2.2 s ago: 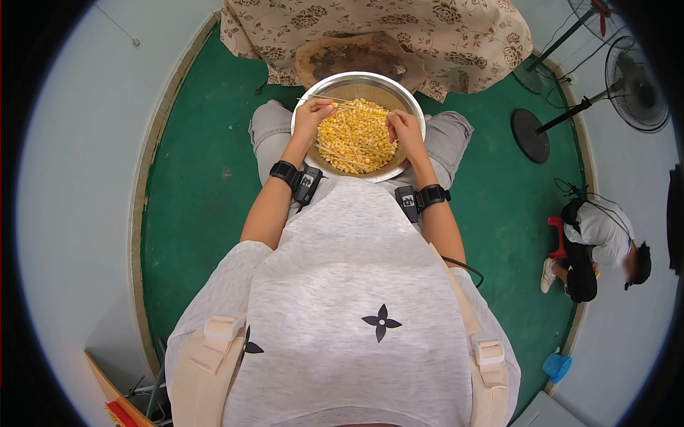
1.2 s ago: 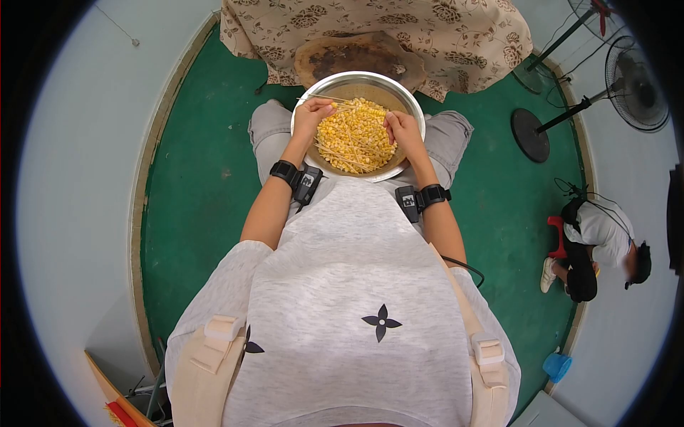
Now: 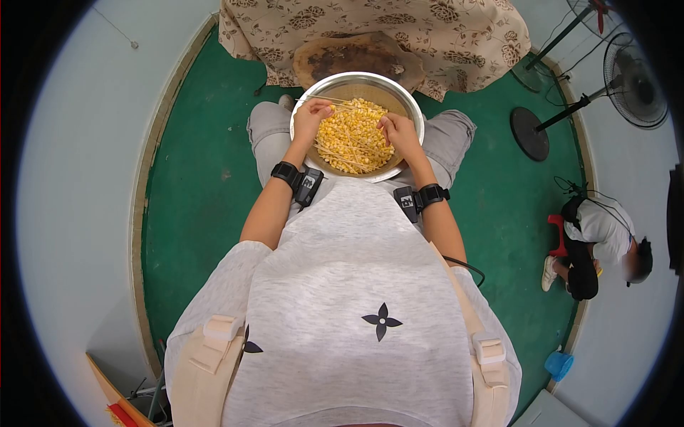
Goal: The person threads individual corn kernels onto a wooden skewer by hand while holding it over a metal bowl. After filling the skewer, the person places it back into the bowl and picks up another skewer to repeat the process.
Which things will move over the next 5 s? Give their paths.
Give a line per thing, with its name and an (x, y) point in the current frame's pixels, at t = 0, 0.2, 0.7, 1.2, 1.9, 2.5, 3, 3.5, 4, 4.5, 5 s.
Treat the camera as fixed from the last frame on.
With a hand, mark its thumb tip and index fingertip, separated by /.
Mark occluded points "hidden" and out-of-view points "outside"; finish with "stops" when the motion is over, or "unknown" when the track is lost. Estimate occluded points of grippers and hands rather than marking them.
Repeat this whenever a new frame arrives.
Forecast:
right hand: (383, 119)/(380, 129) (383, 119)/(380, 129) (383, 121)/(380, 133) (382, 121)/(379, 133) (380, 120)/(377, 132) (379, 121)/(375, 131) (379, 123)/(375, 132) (378, 132)/(379, 133) stops

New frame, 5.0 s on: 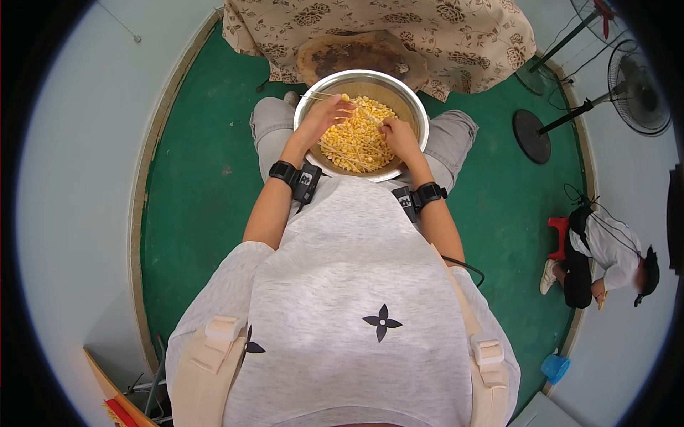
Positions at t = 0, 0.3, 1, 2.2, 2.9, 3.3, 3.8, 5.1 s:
wooden skewer with corn kernels: (364, 111) (373, 100) (377, 91) (370, 96) (361, 107) stops
left hand: (339, 98)/(351, 103) (327, 98)/(333, 99) (336, 127)/(346, 120) (326, 96)/(331, 94) (322, 94)/(327, 87) (331, 97)/(334, 90) stops

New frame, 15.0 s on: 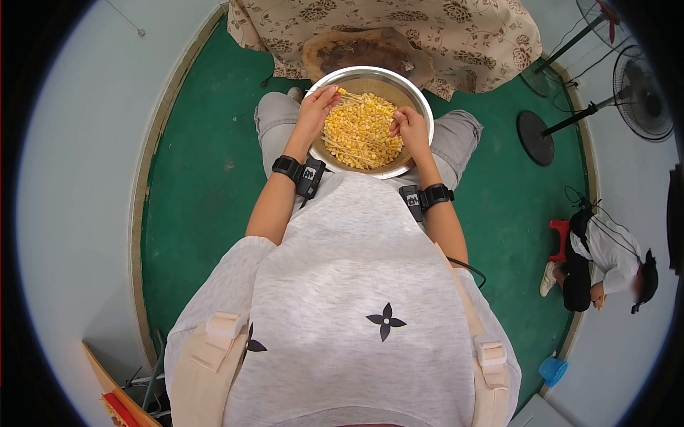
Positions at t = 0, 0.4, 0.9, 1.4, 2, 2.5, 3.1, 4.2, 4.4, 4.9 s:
wooden skewer with corn kernels: (370, 104) (370, 104) (371, 104) (372, 105) (376, 101) (383, 100) (383, 100) (364, 99) stops
left hand: (331, 90)/(336, 87) (331, 91)/(337, 87) (334, 92)/(338, 88) (335, 92)/(339, 88) (338, 93)/(341, 91) (346, 102)/(351, 99) (346, 102)/(352, 101) (328, 91)/(330, 85) (327, 90)/(329, 86) (325, 88)/(326, 88)

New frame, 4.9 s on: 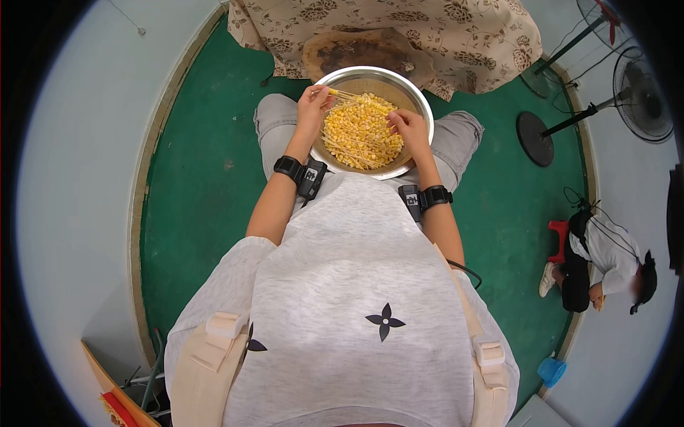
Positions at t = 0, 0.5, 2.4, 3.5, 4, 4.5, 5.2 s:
wooden skewer with corn kernels: (361, 101) (357, 112) (348, 117) (347, 117) (346, 116) (349, 117) (353, 118)
left hand: (326, 89)/(326, 88) (295, 85)/(298, 82) unknown
right hand: (392, 115)/(388, 118) (389, 119)/(386, 124) (376, 116)/(376, 124) (376, 116)/(375, 125) (377, 113)/(376, 123) (379, 119)/(375, 126) (382, 119)/(378, 128)

